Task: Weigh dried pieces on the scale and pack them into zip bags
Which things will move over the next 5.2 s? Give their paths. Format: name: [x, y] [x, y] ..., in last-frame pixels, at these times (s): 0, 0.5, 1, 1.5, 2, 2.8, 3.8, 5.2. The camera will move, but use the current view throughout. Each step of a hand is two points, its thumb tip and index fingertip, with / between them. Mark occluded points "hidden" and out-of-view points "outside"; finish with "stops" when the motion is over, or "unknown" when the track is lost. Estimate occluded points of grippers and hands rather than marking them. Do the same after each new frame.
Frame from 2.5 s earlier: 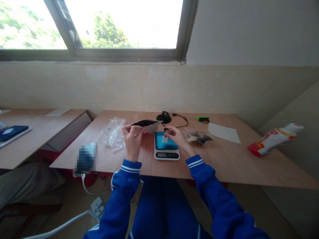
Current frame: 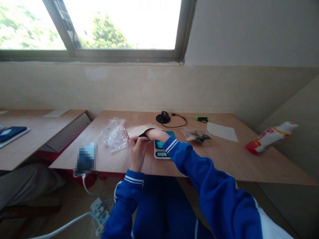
brown paper pouch with red label: [139, 132] [137, 131] [138, 130] [142, 130] [145, 125] [146, 126] [146, 127] [142, 131]
bunch of dark brown dried slices: hidden [144, 135] [144, 132] [147, 126] [167, 132] [169, 140] stops
left hand: [148, 142]/[147, 139] [146, 139]/[141, 132] [147, 137]/[141, 130] [145, 132]/[139, 124] [142, 125]/[138, 121] [142, 126]/[139, 122] [142, 128]/[143, 126] [147, 142]/[149, 140]
right hand: [139, 137]/[133, 134] [146, 136]/[140, 138] [149, 132]/[143, 132] [151, 123]/[147, 122] [168, 130]/[165, 129] [173, 144]/[166, 140] [170, 131]/[164, 128] unknown

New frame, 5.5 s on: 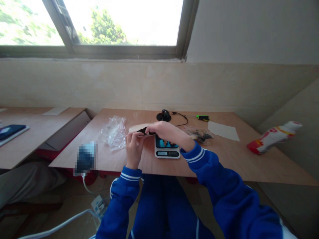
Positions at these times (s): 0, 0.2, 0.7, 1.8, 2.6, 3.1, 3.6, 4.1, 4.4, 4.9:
brown paper pouch with red label: [140, 129] [145, 128] [145, 120] [140, 119] stops
small clear zip bag: hidden hidden hidden [120, 140] [119, 141] [127, 140] [158, 142] [157, 143] [153, 144] [152, 147]
pale dried slice: hidden [158, 126] [170, 131] [173, 130] stops
left hand: [144, 137]/[143, 135] [142, 131]/[142, 129] [138, 113]/[140, 113] [135, 157]/[135, 155] [130, 139]/[125, 137] [135, 148]/[134, 151] [169, 155]/[169, 158] [166, 155]/[167, 159] [161, 154]/[162, 159] [160, 155]/[160, 162]
right hand: [152, 131]/[146, 135] [164, 122]/[160, 123] [171, 131]/[167, 131] [209, 154]/[202, 153] [205, 157]/[199, 156] [185, 154]/[178, 151] [174, 153]/[164, 145] [169, 154]/[161, 146] [165, 155]/[157, 146] [164, 154]/[154, 148]

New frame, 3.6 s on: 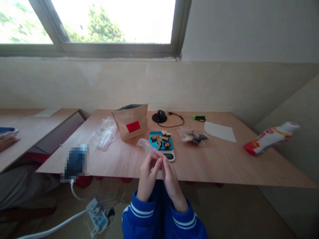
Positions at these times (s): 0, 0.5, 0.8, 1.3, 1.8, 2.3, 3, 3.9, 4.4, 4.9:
small clear zip bag: [147, 147] [147, 147] [142, 149] [141, 152] [150, 158] [150, 140] [136, 141] [139, 140] stops
small bunch of brown dried slices: [156, 138] [156, 138] [156, 138] [156, 138] [156, 138] [156, 138] [155, 139] [155, 137] [146, 134] [144, 138]
left hand: [161, 159]/[160, 163] [157, 159]/[159, 164] [152, 159]/[153, 164] [151, 160]/[151, 167] [149, 164]/[147, 174] [149, 153]/[143, 154] [136, 153]/[134, 143] [137, 151]/[137, 140] [140, 147]/[140, 140] [141, 144]/[143, 139]
right hand: [165, 157]/[155, 149] [160, 159]/[153, 150] [155, 160]/[148, 149] [154, 159]/[146, 152] [167, 151]/[158, 149] [160, 139]/[154, 137] [156, 142]/[155, 135] [156, 137]/[155, 137] [152, 134]/[148, 134] [146, 135]/[145, 133]

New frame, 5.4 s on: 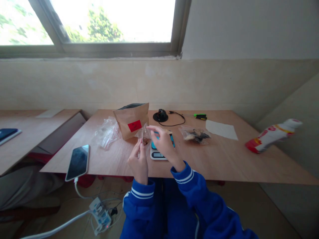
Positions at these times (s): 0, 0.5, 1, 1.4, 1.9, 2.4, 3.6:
small clear zip bag: [144, 137] [144, 142] [144, 142] [144, 142] [150, 138] [149, 138] [154, 141]
small bunch of brown dried slices: [145, 141] [143, 148] [143, 148] [144, 148] [149, 144] [148, 141] [152, 146]
bunch of dark brown dried slices: hidden [168, 142] [167, 140] [167, 138] [157, 127] [150, 139] [154, 145]
pale dried slice: [167, 131] [167, 131] [167, 131] [166, 135] [156, 127] hidden hidden
right hand: [154, 132]/[148, 128] [165, 144]/[163, 138] [168, 142]/[165, 141] [167, 139]/[164, 137] [157, 127]/[157, 123] [166, 131]/[160, 130] [160, 139]/[159, 134]

